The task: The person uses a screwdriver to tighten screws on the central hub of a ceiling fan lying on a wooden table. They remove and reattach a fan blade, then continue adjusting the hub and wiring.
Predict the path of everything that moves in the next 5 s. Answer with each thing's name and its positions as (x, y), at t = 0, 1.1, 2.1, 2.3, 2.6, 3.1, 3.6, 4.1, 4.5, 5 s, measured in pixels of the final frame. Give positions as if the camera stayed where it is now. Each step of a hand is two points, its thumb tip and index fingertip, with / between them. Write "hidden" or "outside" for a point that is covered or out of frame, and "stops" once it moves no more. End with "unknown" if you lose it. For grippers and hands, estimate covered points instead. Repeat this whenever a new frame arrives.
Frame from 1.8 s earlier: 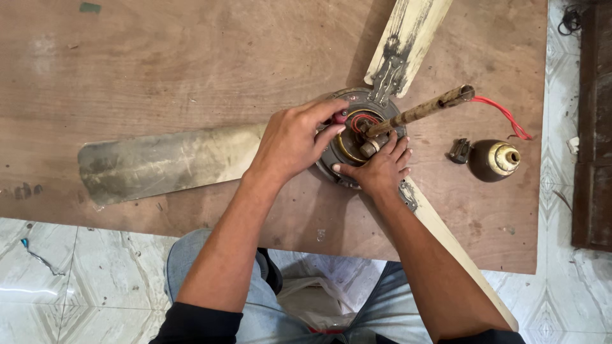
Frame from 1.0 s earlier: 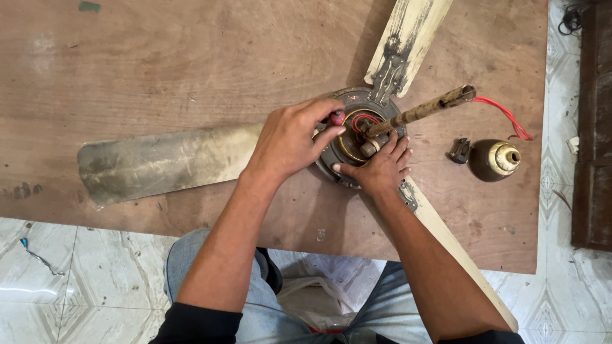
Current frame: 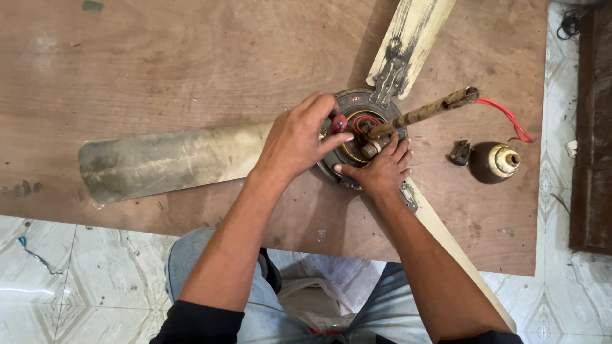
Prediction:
red-handled screwdriver: (339, 123) (302, 94) (305, 97) (305, 97) (306, 99) (307, 100) (308, 100) (308, 101) (314, 109) (319, 119)
small dark screw: hidden hidden hidden hidden hidden hidden hidden hidden (381, 113) (394, 108)
left hand: (349, 138)/(331, 119) (326, 99)/(298, 97) (329, 103)/(302, 102) (328, 104)/(302, 102) (329, 106)/(305, 101) (331, 107)/(307, 102) (331, 107)/(305, 103) (331, 107)/(307, 102) (338, 115)/(310, 112) (341, 128)/(318, 122)
right hand: (336, 170)/(400, 134) (325, 144)/(330, 146) (326, 142)/(332, 142) (323, 144)/(329, 142) (327, 143)/(331, 142) (324, 144)/(332, 143) (319, 147)/(325, 142) (331, 143)/(327, 141) (392, 122)/(392, 109) (408, 116)/(413, 100)

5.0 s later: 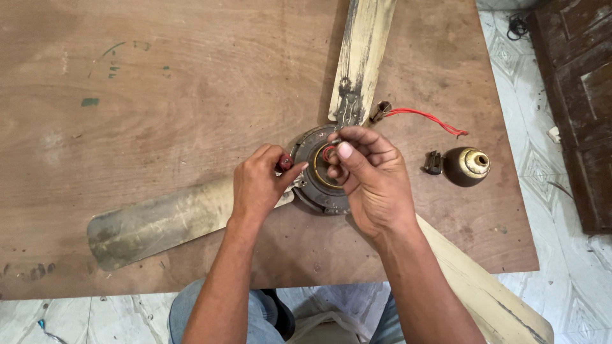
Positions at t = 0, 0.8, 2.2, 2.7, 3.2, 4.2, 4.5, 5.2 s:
red-handled screwdriver: (285, 162) (282, 162) (270, 156) (273, 151) (274, 144) (283, 147) stops
small dark screw: (336, 142) (326, 159) (411, 160) stops
left hand: (305, 166)/(285, 165) (303, 165)/(280, 165) (292, 160)/(272, 155) (288, 160)/(272, 142) (283, 153)/(275, 129) (289, 156)/(285, 127) (288, 159)/(290, 131) (289, 156)/(291, 134)
right hand: (344, 147)/(346, 133) (336, 156)/(325, 148) (430, 161)/(430, 156) (319, 194)/(359, 152) (315, 192)/(354, 155) (315, 185)/(360, 156) stops

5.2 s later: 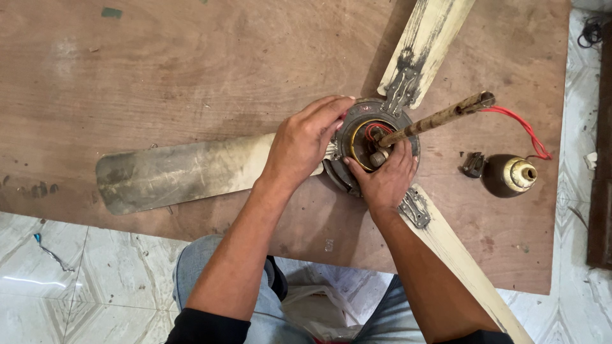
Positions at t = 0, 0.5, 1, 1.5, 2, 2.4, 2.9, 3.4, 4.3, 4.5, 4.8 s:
red-handled screwdriver: (342, 116) (342, 116) (347, 113) (351, 115) (350, 117) (351, 120) (354, 121) (350, 119) stops
left hand: (342, 124)/(352, 99) (337, 121)/(351, 93) (345, 123)/(354, 97) (348, 124)/(354, 104) (349, 124)/(353, 108) (353, 130)/(356, 107) (350, 127)/(358, 110) (353, 126)/(352, 110) (349, 127)/(354, 107) (349, 129)/(356, 100) (344, 125)/(355, 103)

